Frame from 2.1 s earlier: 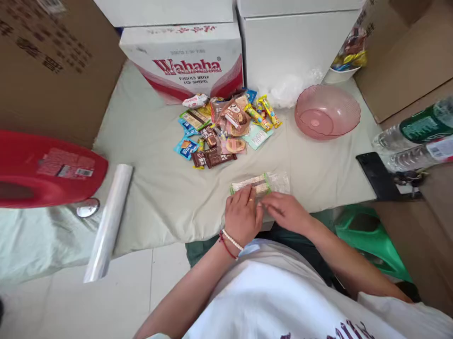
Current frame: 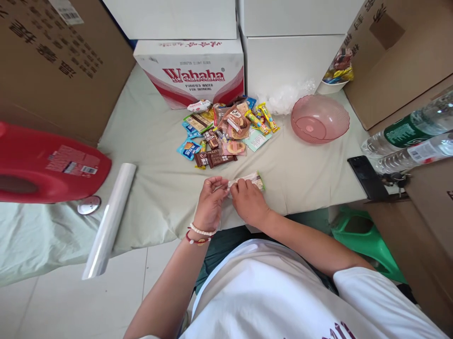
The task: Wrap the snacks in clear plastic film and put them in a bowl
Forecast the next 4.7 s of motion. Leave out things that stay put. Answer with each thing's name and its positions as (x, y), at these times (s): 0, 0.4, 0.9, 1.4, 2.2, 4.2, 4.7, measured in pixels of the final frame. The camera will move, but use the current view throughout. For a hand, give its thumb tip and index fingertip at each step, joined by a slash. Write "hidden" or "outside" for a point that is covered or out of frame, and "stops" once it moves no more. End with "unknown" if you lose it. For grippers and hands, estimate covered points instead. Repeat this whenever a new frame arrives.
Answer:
green-edged cracker packet: (249, 183) (249, 187) (245, 190) (245, 190) (249, 181) (305, 121) (308, 122)
left hand: (226, 190)/(220, 179) (240, 189)/(237, 183) (243, 189)/(239, 184) (244, 187)/(240, 185) (242, 190)/(238, 190) (187, 209)/(183, 195) (192, 213)/(192, 210)
right hand: (235, 193)/(233, 189) (243, 196)/(237, 187) (250, 181)/(248, 184) (253, 187)/(245, 182) (239, 201)/(230, 189) (302, 113)/(310, 117) (281, 102)/(283, 105)

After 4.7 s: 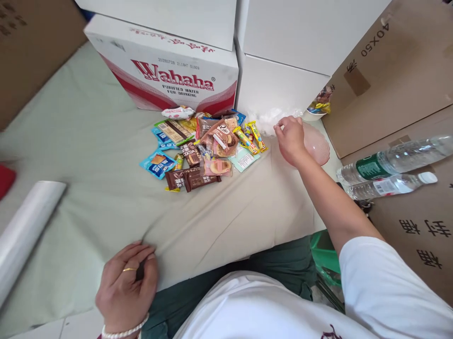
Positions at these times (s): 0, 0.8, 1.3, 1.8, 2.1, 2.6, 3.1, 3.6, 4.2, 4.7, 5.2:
clear plastic film sheet: (277, 123) (296, 233) (293, 246) (260, 255) (232, 243) (231, 273) (278, 284) (244, 250) (265, 239) (252, 240) (248, 247)
pink snack packet: (218, 167) (218, 167) (218, 167) (218, 167) (218, 167) (218, 167) (218, 167) (218, 167) (218, 167) (218, 167) (233, 179)
small crumpled plastic film piece: hidden (266, 198) (265, 176) (253, 178) (275, 123) hidden hidden hidden hidden hidden hidden
left hand: (155, 258)/(155, 253) (255, 210)/(251, 209) (260, 224)/(248, 217) (222, 243)/(214, 234) (192, 245)/(183, 246) (195, 229)/(201, 224) (218, 222)/(217, 207) (163, 208)/(156, 208) (221, 247)/(217, 218) (214, 236)/(207, 207) (215, 239)/(205, 208)
right hand: (274, 126)/(275, 130) (281, 240)/(269, 216) (275, 256)/(273, 256) (251, 187)/(249, 175) (273, 125)/(271, 118) (230, 223)/(218, 203) (266, 215)/(238, 214) (266, 204)/(264, 192) (286, 195)/(286, 188) (260, 235)/(250, 226) unknown

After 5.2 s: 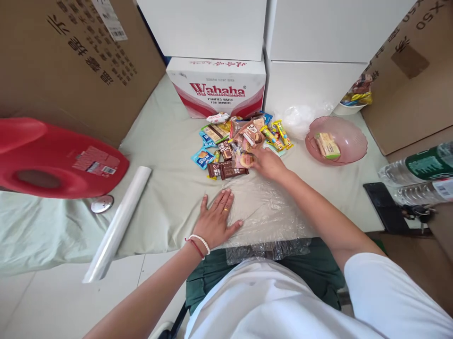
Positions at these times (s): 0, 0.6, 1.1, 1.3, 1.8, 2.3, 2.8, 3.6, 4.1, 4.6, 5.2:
pink snack packet: (260, 171) (277, 186) (263, 210) (263, 210) (263, 210) (263, 210) (260, 208) (259, 214) (262, 214) (259, 215) (264, 214)
brown cookie packet: (253, 134) (253, 134) (253, 134) (253, 134) (266, 137) (273, 149) (279, 161) stops

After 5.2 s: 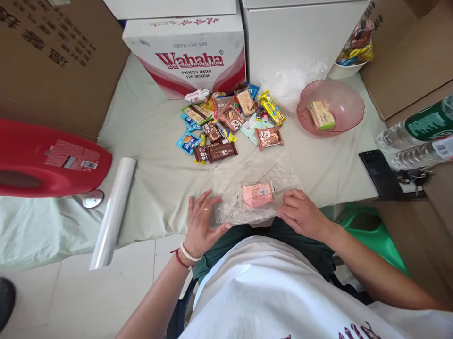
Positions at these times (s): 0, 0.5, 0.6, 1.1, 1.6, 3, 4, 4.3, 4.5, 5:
clear plastic film sheet: (255, 193) (248, 187) (248, 187) (255, 188) (255, 194) (265, 195) (269, 195) (256, 188) (240, 187) (245, 186)
pink snack packet: (258, 194) (258, 194) (258, 194) (259, 194) (246, 194) (252, 195) (257, 192) (253, 188) (241, 187) (246, 186)
left hand: (231, 222)/(224, 203) (213, 195)/(211, 196) (211, 189)/(207, 189) (244, 208)/(253, 194) (223, 202)/(234, 197) (243, 196)/(241, 194) (255, 211)/(268, 195) (258, 209)/(268, 199) (249, 217)/(261, 209) (220, 213)/(226, 212)
right hand: (279, 215)/(273, 210) (280, 180)/(272, 173) (281, 173)/(274, 167) (253, 169)/(249, 161) (256, 206)/(245, 202) (255, 209)/(245, 203) (288, 193)/(290, 195) (264, 183)/(263, 185) (243, 185)/(244, 187) (255, 190)/(245, 183)

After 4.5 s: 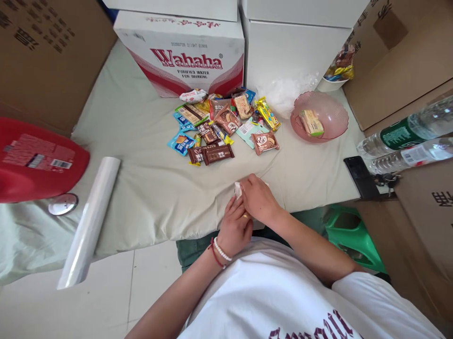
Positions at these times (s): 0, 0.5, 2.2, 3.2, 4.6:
pink snack packet: (239, 189) (244, 188) hidden (305, 121) (305, 121)
clear plastic film sheet: hidden hidden hidden (272, 162) (233, 173)
left hand: (247, 219)/(258, 211) (218, 216)/(225, 214) (217, 210)/(222, 205) (265, 170)/(267, 163) (228, 177)/(220, 178)
right hand: (241, 187)/(241, 189) (253, 192)/(242, 185) unknown

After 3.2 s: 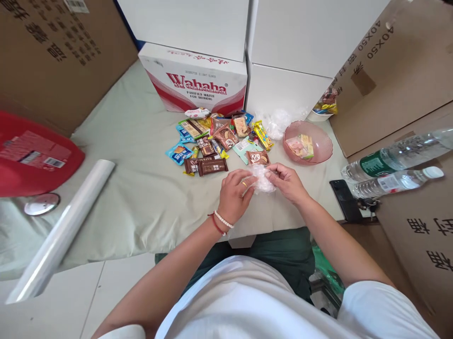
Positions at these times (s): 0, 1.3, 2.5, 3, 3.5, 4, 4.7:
clear plastic film sheet: (262, 179) (225, 186) (249, 203) (254, 206) (257, 205) (250, 201) (237, 189)
left hand: (255, 186)/(258, 179) (219, 189)/(212, 191) (232, 193)/(231, 196) (246, 204)/(236, 192) (247, 204)/(237, 192) (218, 185)/(218, 193) (230, 195)/(223, 198)

